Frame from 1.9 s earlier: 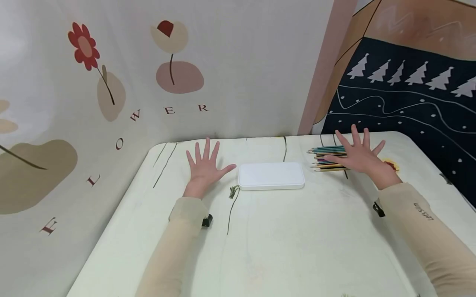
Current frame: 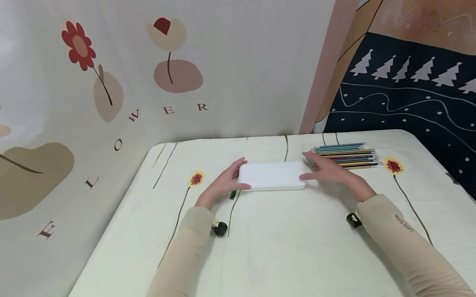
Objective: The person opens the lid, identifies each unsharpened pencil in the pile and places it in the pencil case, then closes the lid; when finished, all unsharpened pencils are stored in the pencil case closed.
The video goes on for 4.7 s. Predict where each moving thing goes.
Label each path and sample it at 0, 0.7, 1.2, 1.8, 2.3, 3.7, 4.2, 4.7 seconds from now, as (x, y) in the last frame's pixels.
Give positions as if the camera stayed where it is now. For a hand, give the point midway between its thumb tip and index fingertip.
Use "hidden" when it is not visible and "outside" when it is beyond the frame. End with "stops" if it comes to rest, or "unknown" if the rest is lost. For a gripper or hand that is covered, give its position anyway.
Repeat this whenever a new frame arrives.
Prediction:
white hinged pencil case: (272, 176) (272, 176) (273, 176) (273, 176) (272, 175) (272, 168) stops
right hand: (296, 165) (289, 175) (288, 175) (289, 175) (290, 171) (290, 144) (287, 135) (288, 134)

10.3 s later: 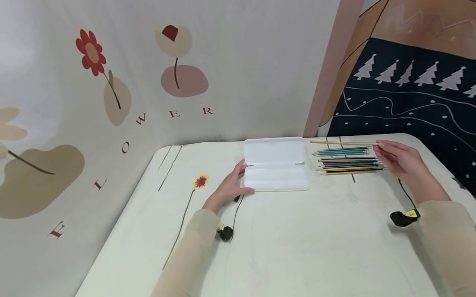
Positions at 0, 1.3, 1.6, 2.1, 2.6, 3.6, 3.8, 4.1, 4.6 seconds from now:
yellow unsharpened pencil: (344, 144) (294, 166) (291, 169) (285, 172) (276, 174) stops
right hand: (374, 142) (318, 158) (307, 161) (301, 167) (299, 169) (313, 164) (316, 163) (323, 162) (338, 158)

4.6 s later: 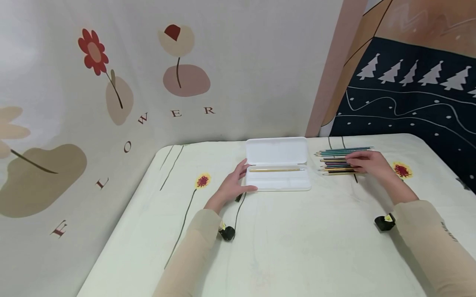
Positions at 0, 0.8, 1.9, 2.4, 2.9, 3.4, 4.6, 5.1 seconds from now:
right hand: (340, 159) (369, 152) (384, 152) (378, 156) stops

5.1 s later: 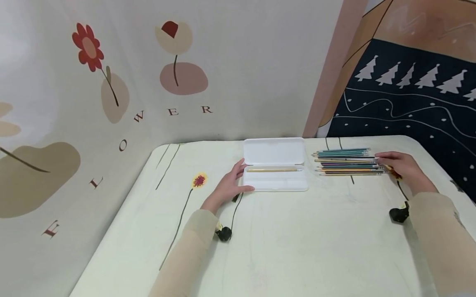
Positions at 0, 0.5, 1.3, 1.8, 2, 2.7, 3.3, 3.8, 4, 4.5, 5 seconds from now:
black unsharpened pencil: (348, 159) (350, 156) (346, 158) (339, 159) (334, 160) (316, 162) (302, 165) (293, 167) (290, 168) (284, 171) (280, 173)

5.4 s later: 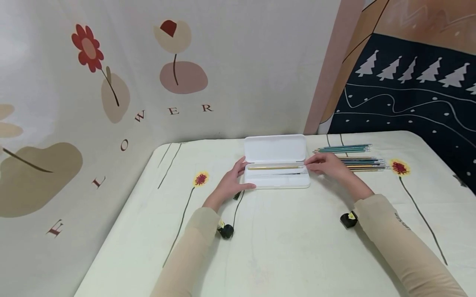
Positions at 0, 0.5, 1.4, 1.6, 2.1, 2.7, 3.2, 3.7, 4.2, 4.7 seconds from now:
right hand: (300, 165) (306, 163) (331, 149) (341, 146) (364, 144) (380, 151) (371, 156) (370, 158) (370, 154) (378, 151)

